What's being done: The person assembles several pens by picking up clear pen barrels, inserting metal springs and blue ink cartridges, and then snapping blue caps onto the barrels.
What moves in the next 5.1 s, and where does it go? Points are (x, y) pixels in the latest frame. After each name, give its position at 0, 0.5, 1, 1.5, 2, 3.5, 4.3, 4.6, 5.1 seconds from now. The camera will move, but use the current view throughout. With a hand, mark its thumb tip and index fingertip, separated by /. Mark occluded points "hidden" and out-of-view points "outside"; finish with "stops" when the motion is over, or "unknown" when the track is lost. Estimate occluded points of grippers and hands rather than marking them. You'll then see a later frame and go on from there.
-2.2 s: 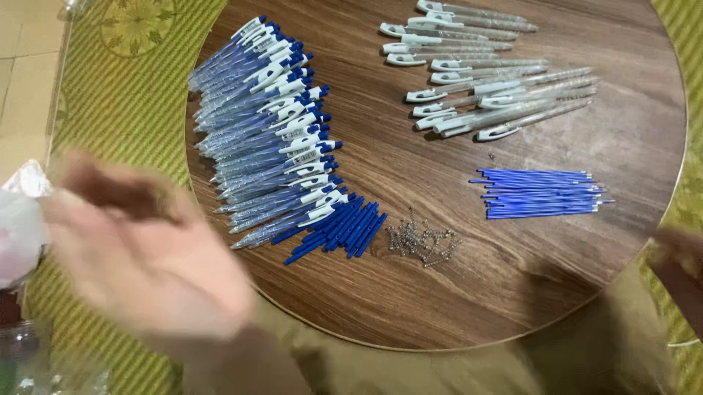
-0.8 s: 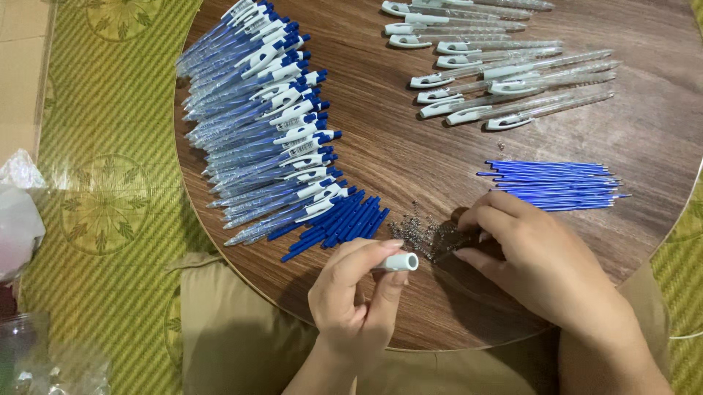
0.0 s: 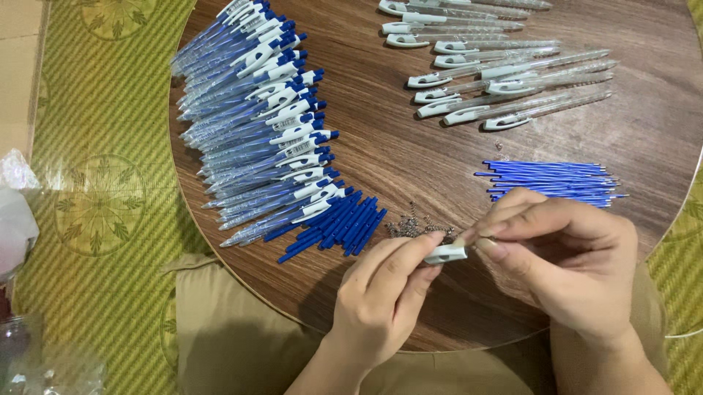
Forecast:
clear pen barrel with white clip: (437, 256) (420, 254) (408, 258) (420, 257) (458, 277) (183, 295) (416, 246) (417, 246) (424, 253)
thin blue ink cartridge: hidden hidden (509, 211) (530, 227) (572, 277) (202, 293) hidden hidden hidden
blue push cap: hidden hidden hidden hidden hidden hidden (491, 208) (482, 211) (471, 229)
left hand: (433, 264)/(434, 237) (425, 265)/(425, 233) (413, 271)/(414, 230) (421, 273)/(418, 234) (447, 280)/(454, 253) (174, 312)/(170, 280) (405, 261)/(410, 231) (406, 255)/(410, 226) (413, 262)/(420, 230)
right hand: (485, 249)/(497, 239) (513, 212)/(519, 184) (515, 225)/(527, 226) (522, 232)/(531, 225) (673, 275)/(634, 283) (270, 237)/(281, 246) (522, 192)/(535, 179) (513, 202)/(517, 188) (506, 221)/(514, 208)

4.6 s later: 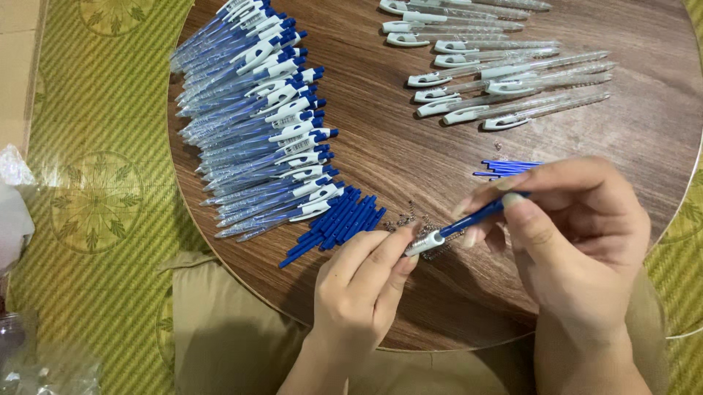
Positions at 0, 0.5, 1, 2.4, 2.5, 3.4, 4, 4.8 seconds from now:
clear pen barrel with white clip: (418, 247) (425, 254) (440, 301) (283, 212) (282, 214) (279, 223) stops
clear pen barrel with white clip: (546, 111) (546, 111) (546, 111) (549, 109) (549, 109) (340, 284) (327, 285) (410, 257)
blue push cap: (483, 213) (472, 231) (476, 251) (340, 192) (341, 192) (348, 190) stops
small metal spring: hidden hidden hidden hidden hidden hidden (415, 221) (427, 248)
left hand: (407, 256)/(411, 227) (414, 263)/(421, 231) (438, 284)/(475, 298) (289, 189)/(291, 172) (289, 190)/(291, 172) (343, 305)/(352, 283) (337, 285)/(340, 256) (412, 264)/(414, 236)
right hand: (515, 205)/(519, 190) (507, 223)/(516, 210) (502, 223)/(478, 235) (512, 160)/(503, 122) (520, 150)/(505, 117) (424, 220)/(419, 203) (420, 225)/(421, 213) (426, 264)/(429, 236)

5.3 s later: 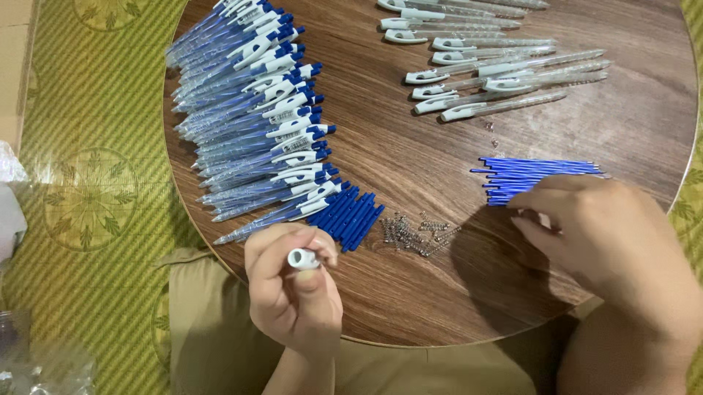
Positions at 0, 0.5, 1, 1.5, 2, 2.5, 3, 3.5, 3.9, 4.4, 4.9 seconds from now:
clear pen barrel with white clip: (306, 260) (344, 264) (416, 264) (408, 268) (250, 261) (237, 270) (369, 244) (401, 256) (408, 329) (401, 267) (398, 329)
thin blue ink cartridge: hidden (511, 211) (570, 278) (433, 268) hidden hidden hidden hidden hidden hidden hidden
blue push cap: hidden hidden hidden hidden hidden hidden (454, 208) (431, 245) (451, 265) hidden hidden
left hand: (308, 271)/(305, 240) (364, 262)/(344, 250) (422, 258)/(421, 248) (408, 264)/(404, 247) (260, 257)/(236, 253) (249, 265)/(226, 262) (381, 245)/(369, 228) (420, 256)/(408, 236) (421, 305)/(449, 270) (417, 265)/(397, 263) (400, 299)/(424, 296)
right hand: (523, 221)/(517, 209) (511, 217)/(517, 215) (635, 276)/(561, 279) (449, 282)/(431, 250) (358, 239)/(360, 234) (302, 266)/(305, 258) (448, 214)/(464, 177) (454, 249)/(456, 238) (474, 244)/(446, 244) (419, 265)/(427, 259) (433, 266)/(418, 276)

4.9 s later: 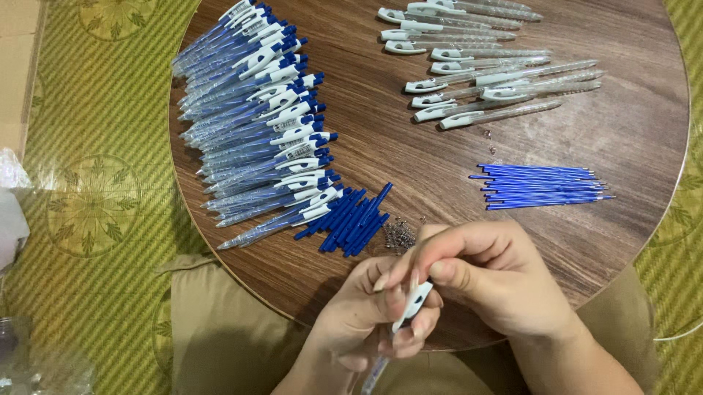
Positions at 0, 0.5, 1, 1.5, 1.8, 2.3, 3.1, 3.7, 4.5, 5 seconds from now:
clear pen barrel with white clip: (397, 332) (404, 284) (281, 220) (288, 220) (287, 230) (297, 233) (298, 224) (311, 233) (296, 227) (296, 227)
clear pen barrel with white clip: (501, 114) (501, 114) (501, 114) (501, 114) (501, 114) (501, 114) (501, 114) (501, 112) (370, 298) (351, 271)
blue push cap: (378, 203) (378, 203) (378, 203) (378, 203) (378, 203) (396, 204) (409, 209) stops
pile of blue push caps: (349, 221) (349, 221) (349, 221) (349, 221) (352, 220) (370, 228) (372, 228) stops
left hand: (399, 303)/(422, 300) (436, 289)/(404, 287) (313, 210)/(306, 190) (309, 222)/(305, 216) (316, 236)/(308, 226) (334, 242)/(325, 224) (335, 235)/(335, 212) (349, 236)/(346, 229) (356, 307)/(390, 269) (355, 282)/(371, 242)
right hand: (431, 270)/(416, 280) (420, 276)/(428, 277) (468, 200)/(464, 187) (465, 186)/(461, 184) (459, 189)/(454, 187) (456, 189)/(452, 187) (449, 192)/(445, 191) (512, 124)/(508, 100) (391, 305)/(369, 292) (510, 216)/(504, 201)

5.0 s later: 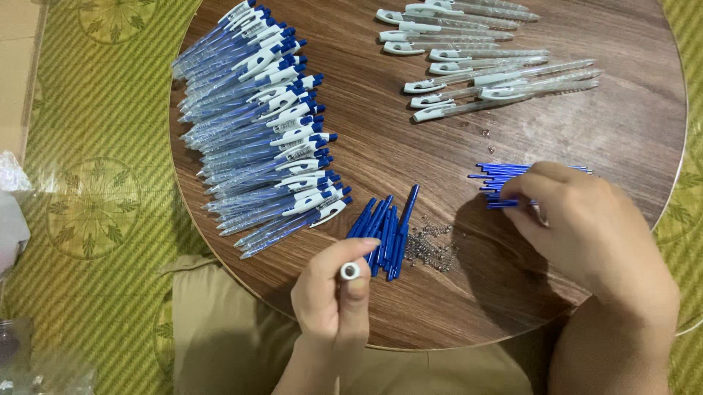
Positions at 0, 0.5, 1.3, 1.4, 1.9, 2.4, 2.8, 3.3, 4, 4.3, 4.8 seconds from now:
clear pen barrel with white clip: (350, 271) (374, 272) (375, 271) (382, 268) (425, 264) (430, 277) (436, 279) (296, 264) (302, 268) (305, 269) (322, 260)
thin blue ink cartridge: (516, 203) (510, 197) (468, 259) (475, 255) (525, 275) (581, 273) (512, 279) hidden hidden hidden hidden
blue push cap: (409, 208) (409, 208) (409, 208) (409, 208) (409, 208) (409, 208) (409, 208) (409, 208) (398, 194) (421, 199) (418, 207)
left hand: (354, 281)/(370, 242) (381, 283)/(397, 251) (386, 279)/(398, 250) (393, 273)/(402, 246) (428, 265)/(431, 243) (442, 280)/(438, 253) (437, 281)/(443, 252) (307, 272)/(315, 234) (309, 275)/(313, 238) (312, 275)/(316, 237) (332, 269)/(339, 232)
right hand: (509, 214)/(502, 200) (501, 200)/(502, 196) (461, 263)/(471, 268) (468, 258)/(468, 257) (460, 270)/(458, 260) (533, 325)/(511, 271) (685, 261)/(596, 304) (409, 269)/(407, 230) (402, 239)/(400, 207) (423, 216)/(415, 201) (422, 216)/(431, 206)

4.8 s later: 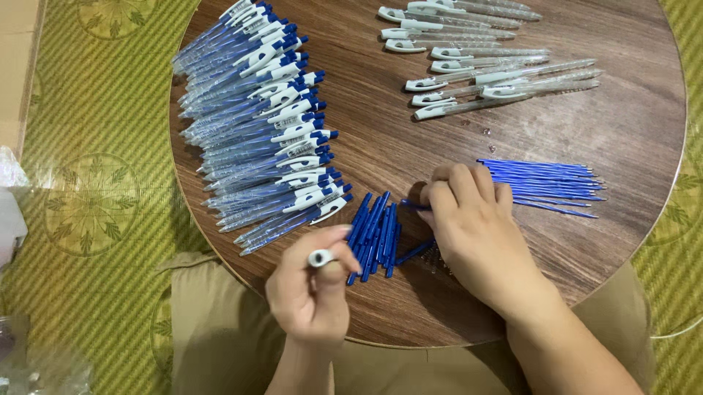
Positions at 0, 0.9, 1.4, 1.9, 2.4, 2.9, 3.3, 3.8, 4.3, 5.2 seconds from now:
clear pen barrel with white clip: (323, 258) (405, 254) (412, 260) (422, 285) (457, 325) (361, 238) (294, 238) (294, 234) (290, 240) (290, 240)
clear pen barrel with white clip: (543, 90) (543, 90) (543, 90) (543, 90) (543, 90) (543, 90) (543, 90) (543, 87) (463, 329) (407, 263)
blue push cap: (420, 206) (442, 249) (445, 257) (424, 249) (403, 240) (384, 232) (341, 216) stops
left hand: (333, 267)/(340, 231) (413, 259)/(407, 241) (409, 258)/(411, 248) (427, 292)/(417, 277) (448, 326)/(459, 324) (375, 243)/(365, 230) (328, 228)/(327, 210) (315, 239)/(321, 223) (429, 313)/(438, 293) (402, 272)/(407, 241)
right hand: (423, 216)/(432, 205) (467, 251)/(463, 244) (470, 258)/(452, 257) (448, 288)/(432, 271) (481, 317)/(460, 322) (477, 223)/(470, 198) (519, 156)/(521, 155) (520, 104)/(520, 80) (475, 333)/(454, 303) (500, 290)/(512, 288)

